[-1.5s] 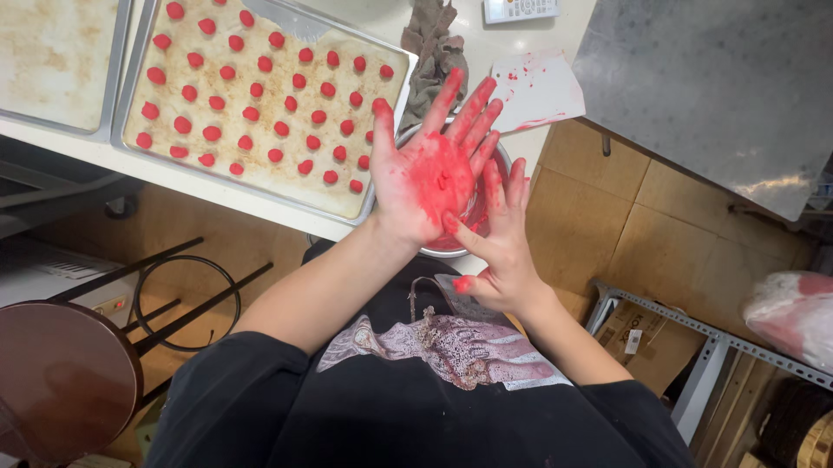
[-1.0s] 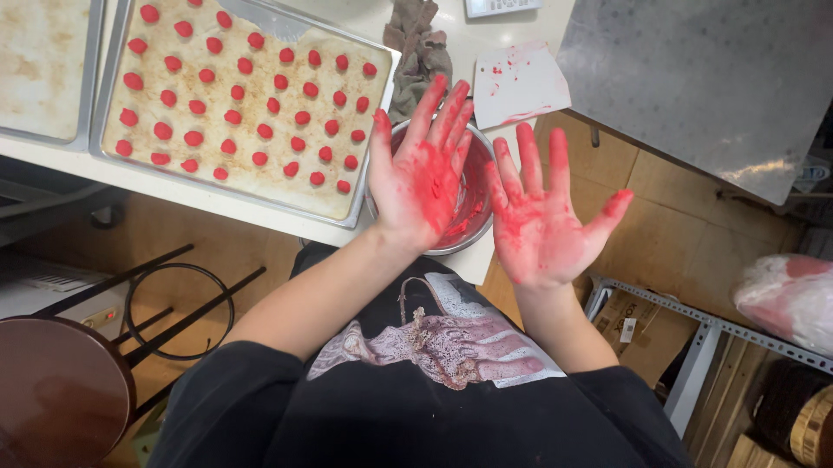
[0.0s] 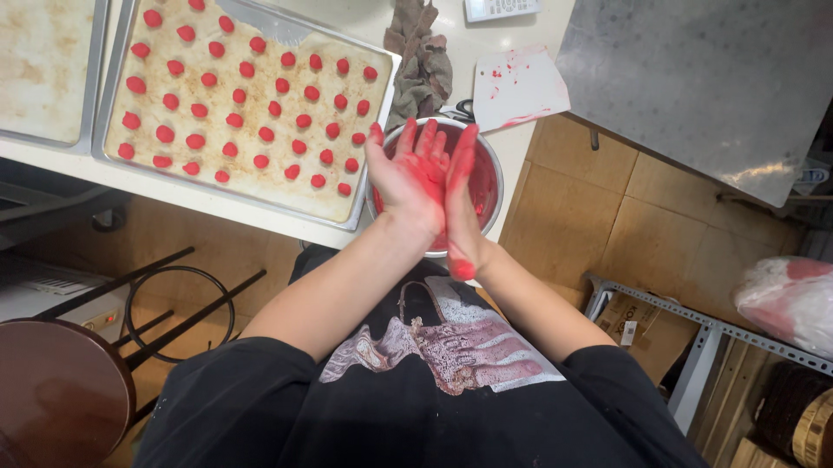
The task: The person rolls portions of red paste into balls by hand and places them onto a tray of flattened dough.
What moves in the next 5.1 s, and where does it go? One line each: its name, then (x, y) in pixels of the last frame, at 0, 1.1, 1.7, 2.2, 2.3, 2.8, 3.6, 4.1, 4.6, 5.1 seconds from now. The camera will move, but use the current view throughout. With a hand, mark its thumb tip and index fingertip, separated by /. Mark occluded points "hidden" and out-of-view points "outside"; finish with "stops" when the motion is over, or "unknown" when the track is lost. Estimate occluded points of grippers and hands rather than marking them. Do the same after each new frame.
left hand: (372, 129)/(416, 115) (414, 120)/(463, 105) (402, 103)/(461, 82) (389, 104)/(443, 80) (389, 104)/(438, 77) (414, 109)/(436, 82) (446, 127)/(494, 107) (388, 110)/(428, 77) (410, 113)/(492, 79) (400, 106)/(472, 83)
right hand: (476, 281)/(470, 148) (632, 192)/(546, 129) (491, 249)/(491, 168) (483, 238)/(459, 181) (484, 242)/(457, 188) (492, 255)/(461, 218) (633, 289)/(609, 155) (580, 295)/(567, 182) (503, 214)/(519, 129) (478, 211)/(525, 136)

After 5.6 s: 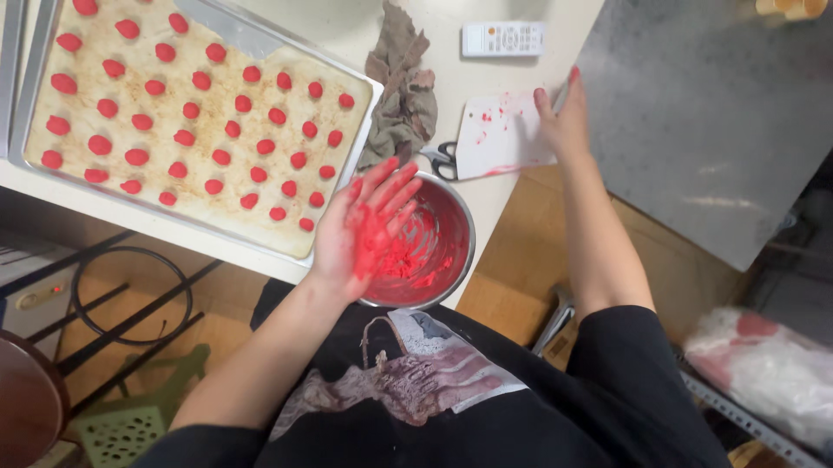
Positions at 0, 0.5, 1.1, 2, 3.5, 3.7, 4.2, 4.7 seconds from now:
white plastic dough scraper: (508, 133) (491, 160) (544, 173) (469, 217) (463, 233) (469, 236) (472, 230) (506, 183)
left hand: (354, 181)/(396, 158) (348, 173)/(391, 159) (349, 178)/(436, 187) (322, 188)/(438, 236) (359, 222)/(383, 173) (371, 250)/(406, 201) (382, 285)/(423, 246) (387, 278)/(420, 285)
right hand: (539, 89)/(576, 68) (532, 144)/(534, 146) (569, 239)/(573, 219) (508, 270)/(512, 250) (506, 280)/(502, 262) (513, 282)/(507, 265) (519, 269)/(510, 256) (536, 229)/(531, 220)

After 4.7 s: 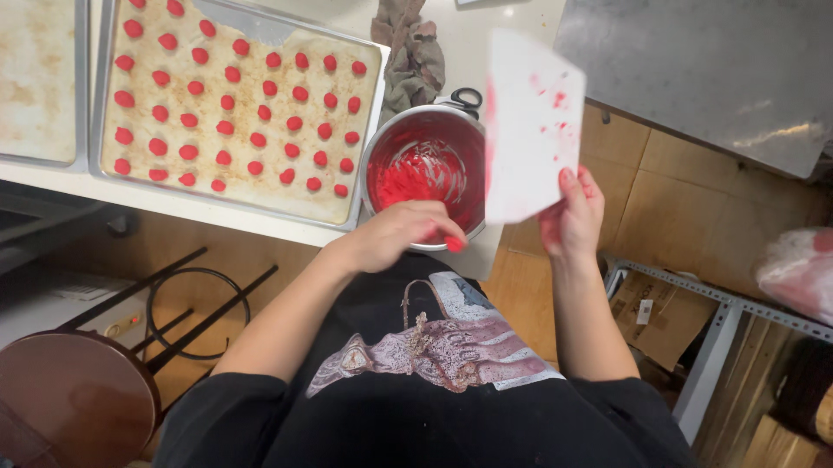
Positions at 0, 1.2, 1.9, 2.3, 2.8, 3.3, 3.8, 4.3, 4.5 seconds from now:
white plastic dough scraper: (531, 126) (503, 116) stops
steel mixing bowl: (428, 175) (428, 175) (428, 175) (428, 175) (428, 175) (428, 175) (428, 175) (452, 203) (453, 199)
left hand: (431, 227)/(462, 232) (411, 201)/(415, 176) (374, 195)/(398, 183) (396, 212)/(420, 188) (405, 214)/(416, 193) (312, 219)/(314, 201) (338, 213)/(340, 193) (401, 190)/(394, 174) (424, 173)/(410, 168)
right hand: (568, 170)/(561, 163) (607, 159)/(579, 150) (478, 214)/(459, 205) (471, 236)/(460, 229) (441, 214)/(442, 204) (422, 227)/(414, 189) (444, 209)/(453, 182) (459, 218)/(465, 203) (484, 215)/(493, 191)

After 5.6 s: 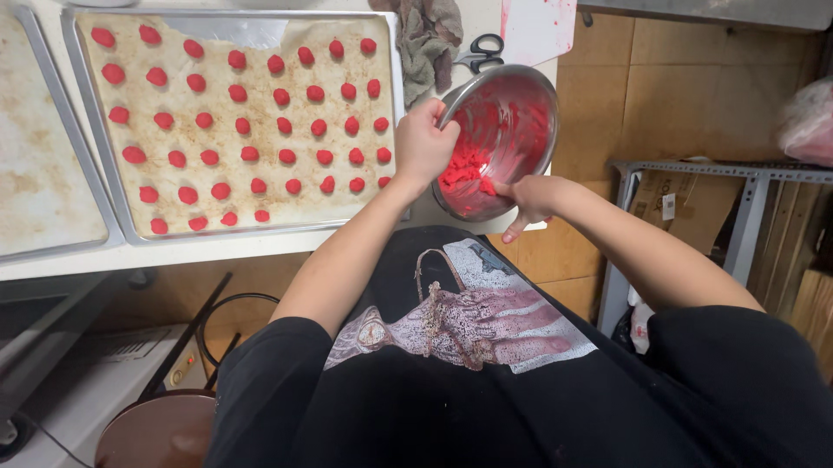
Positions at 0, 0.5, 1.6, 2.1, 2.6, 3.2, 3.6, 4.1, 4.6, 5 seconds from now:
steel mixing bowl: (495, 143) (487, 143) (490, 133) (454, 124) stops
red paste ball: hidden hidden hidden (508, 143) (505, 135) (510, 125) (514, 145) (480, 143) (426, 154) (442, 144)
left hand: (451, 122)/(443, 128) (437, 125)/(430, 125) (443, 127)/(436, 127) (491, 170)/(482, 126) (469, 165)/(460, 137) (474, 153)/(475, 119) (461, 124)/(492, 99) (465, 106)/(475, 83) (419, 118)/(418, 90) (433, 130)/(450, 101)
right hand: (510, 243)/(500, 190) (495, 211)/(488, 156) (500, 200)/(489, 183) (582, 128)/(506, 148) (573, 124)/(501, 143) (575, 87)/(501, 125) (577, 89)/(509, 145) (482, 203)/(467, 142) (432, 200)/(421, 126) (439, 199)/(453, 110)

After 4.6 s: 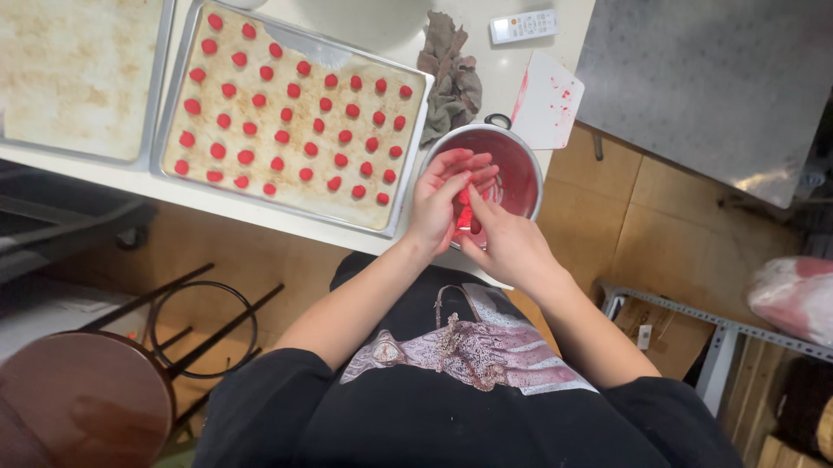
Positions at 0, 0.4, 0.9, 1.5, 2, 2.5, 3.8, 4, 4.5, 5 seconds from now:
red paste ball: (465, 203) (479, 194) (486, 210) (495, 232) hidden hidden (475, 207) (402, 186) (275, 202) (285, 186)
left hand: (466, 173)/(470, 153) (474, 186)/(492, 168) (488, 193)/(506, 214) (486, 196)/(525, 194) (505, 164)/(552, 156) (517, 152)/(550, 133) (453, 159)/(503, 170) (372, 158)/(413, 156) (253, 196)/(278, 181) (276, 180)/(289, 176)
right hand: (461, 240)/(469, 179) (466, 241)/(496, 174) (519, 243)/(543, 218) (514, 263)/(519, 180) (534, 264)/(550, 166) (553, 261)/(546, 154) (548, 212)/(536, 108) (556, 187)/(543, 115) (475, 196)/(461, 145) (473, 212)/(462, 161)

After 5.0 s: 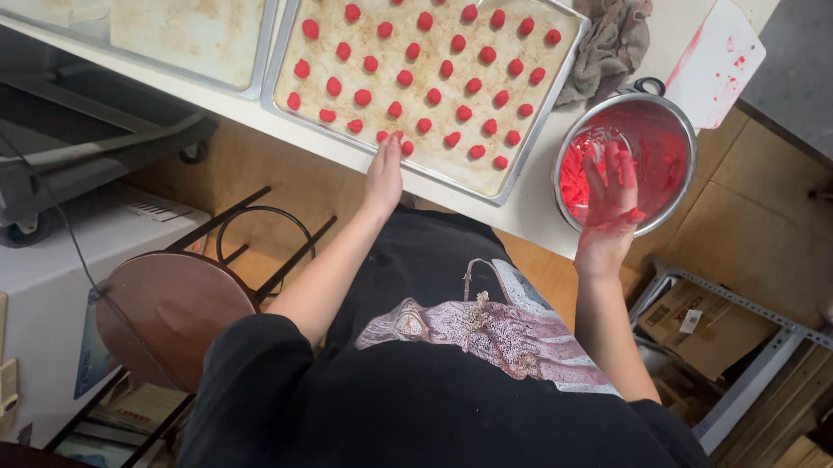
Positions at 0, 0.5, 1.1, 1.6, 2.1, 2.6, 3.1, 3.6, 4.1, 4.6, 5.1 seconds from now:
red paste ball: (406, 148) (431, 152) stops
red paste ball: hidden hidden hidden hidden (600, 199) (690, 210) (744, 248) hidden hidden hidden (514, 211)
left hand: (393, 139)/(400, 134) (405, 147)/(407, 140) (521, 180)/(517, 162) (497, 178)/(498, 163) (584, 135)/(627, 148) (692, 175)/(699, 168) (734, 198)/(760, 183) (714, 166)/(755, 141) (698, 155)/(750, 117) (596, 162)/(642, 126) (489, 177)/(520, 171)
right hand: (641, 218)/(625, 152) (658, 204)/(639, 150) (592, 181)/(604, 151) (572, 172)/(585, 166) (600, 243)/(614, 197) (690, 283)/(690, 246) outside (757, 283)/(803, 147) (696, 331)/(743, 194) (615, 254)/(629, 119) (540, 211)/(551, 115)

